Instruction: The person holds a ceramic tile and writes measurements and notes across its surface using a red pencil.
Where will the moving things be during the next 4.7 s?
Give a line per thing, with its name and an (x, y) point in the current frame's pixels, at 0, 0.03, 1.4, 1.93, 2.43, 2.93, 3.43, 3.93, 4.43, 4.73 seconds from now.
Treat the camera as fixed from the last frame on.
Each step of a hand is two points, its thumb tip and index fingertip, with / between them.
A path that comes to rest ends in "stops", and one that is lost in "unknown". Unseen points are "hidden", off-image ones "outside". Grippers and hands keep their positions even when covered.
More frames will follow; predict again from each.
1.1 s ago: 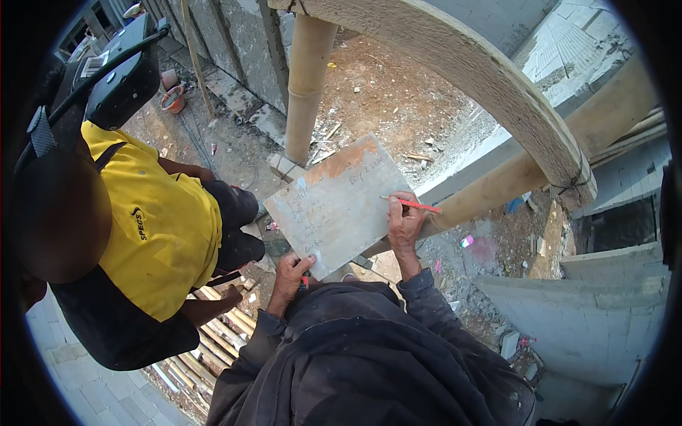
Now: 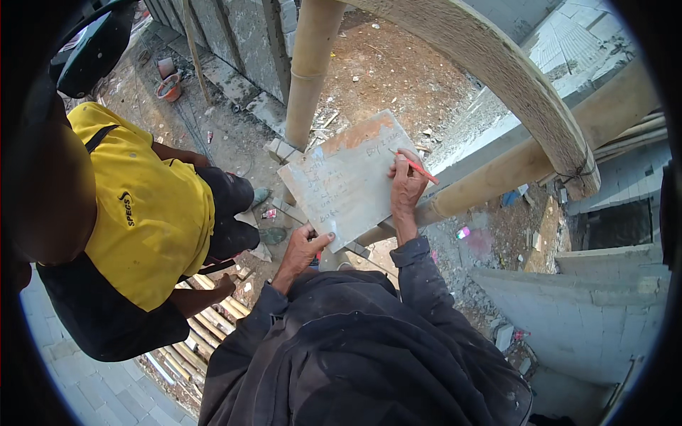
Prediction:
ceramic tile with handwritten notes: (352, 180) (352, 180) (346, 191) stops
red pencil: (416, 166) (417, 165) (412, 168) (410, 167) (400, 172) (399, 173) (405, 169) stops
left hand: (329, 235)/(329, 233) (329, 236)/(330, 234) (323, 246)/(327, 247) stops
right hand: (401, 156)/(398, 150) (402, 156)/(400, 150) (392, 164)/(391, 162) (389, 167)/(389, 167) (381, 171)/(382, 170) (383, 172)/(381, 170) (388, 170)/(387, 168) stops

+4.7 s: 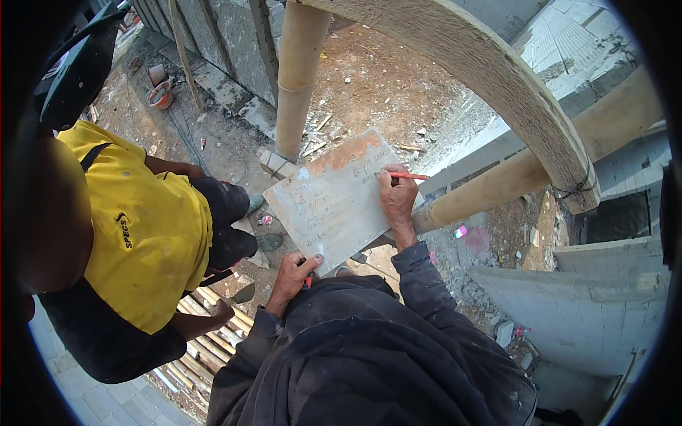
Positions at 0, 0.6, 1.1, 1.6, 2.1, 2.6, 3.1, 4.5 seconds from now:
red pencil: (403, 175) (402, 175) (412, 173) (405, 174) (410, 172) (412, 173) (414, 172) (423, 171)
right hand: (385, 173)/(385, 171) (383, 173)/(382, 171) (393, 168)/(393, 164) (389, 168)/(390, 167) (395, 166)/(395, 163) (395, 166)/(396, 164) (398, 166)/(398, 164) (404, 162)/(404, 160)

